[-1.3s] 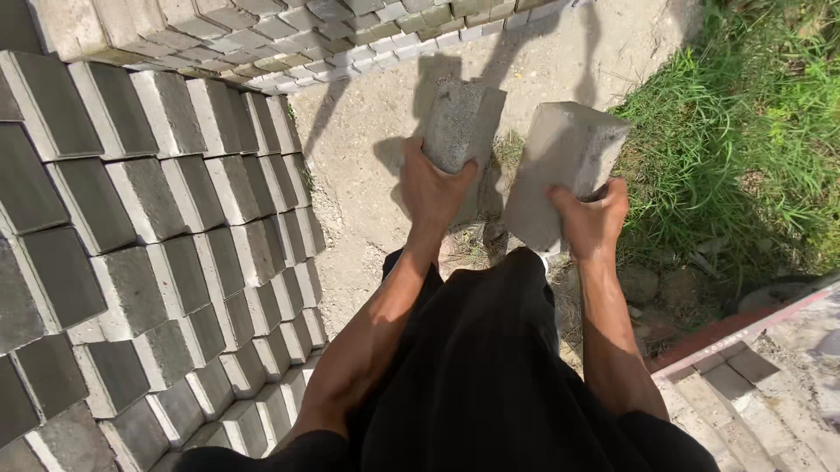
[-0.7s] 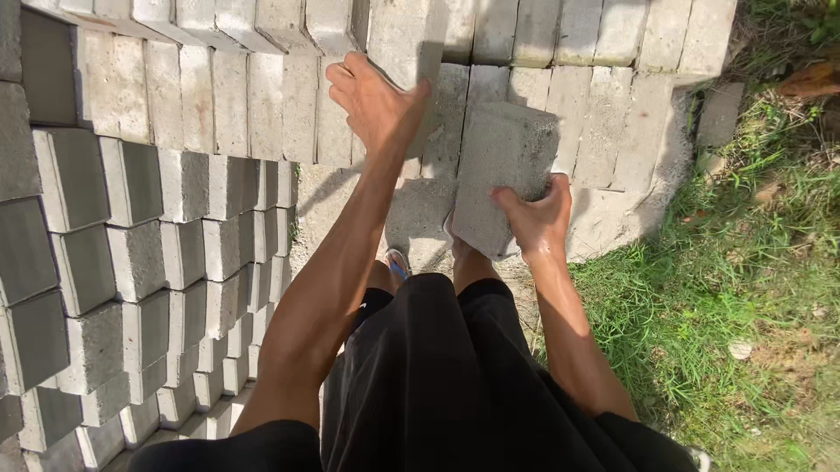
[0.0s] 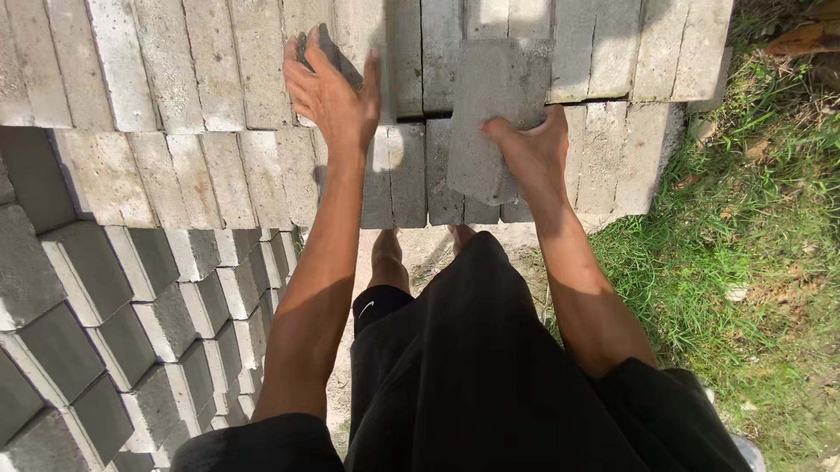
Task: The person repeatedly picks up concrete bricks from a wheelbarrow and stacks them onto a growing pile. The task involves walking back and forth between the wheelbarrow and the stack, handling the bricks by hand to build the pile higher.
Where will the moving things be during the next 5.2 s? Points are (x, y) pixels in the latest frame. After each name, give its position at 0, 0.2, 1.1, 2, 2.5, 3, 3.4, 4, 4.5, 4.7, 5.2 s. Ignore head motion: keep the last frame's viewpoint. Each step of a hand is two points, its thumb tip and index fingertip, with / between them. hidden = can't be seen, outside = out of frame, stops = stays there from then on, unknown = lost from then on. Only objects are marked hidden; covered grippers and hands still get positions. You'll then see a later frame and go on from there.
gray concrete brick: (357, 37) (342, 50) stops
gray concrete brick: (499, 118) (421, 74) (460, 73) stops
gray concrete brick: hidden hidden hidden hidden outside outside outside outside (592, 439) (565, 400) (560, 171)
gray concrete brick: hidden hidden hidden hidden outside outside outside outside outside (641, 431) (683, 257)
left hand: (374, 50)/(316, 30) (310, 109)/(276, 90) (575, 274)/(582, 250) outside outside outside outside outside (581, 445)/(556, 430) (567, 402)/(532, 388) (567, 181)/(519, 185)
right hand: (488, 124)/(517, 103) (404, 48)/(434, 36) (620, 267)/(616, 276) outside outside unknown

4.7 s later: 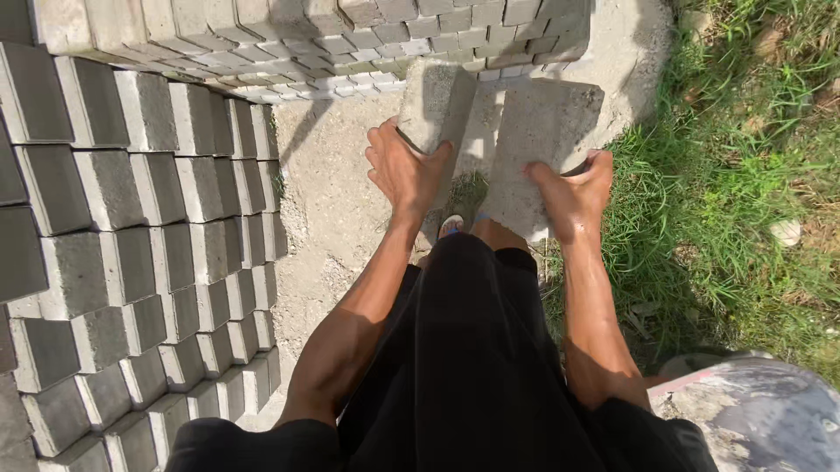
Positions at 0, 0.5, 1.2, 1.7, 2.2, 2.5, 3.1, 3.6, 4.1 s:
gray concrete brick: (434, 115) outside outside outside outside outside hidden hidden hidden
gray concrete brick: (542, 155) outside outside outside outside outside hidden hidden hidden
left hand: (450, 145)/(400, 119) outside outside unknown
right hand: (532, 166)/(572, 159) outside outside outside outside outside (455, 304)/(467, 312) (518, 413)/(531, 422) outside

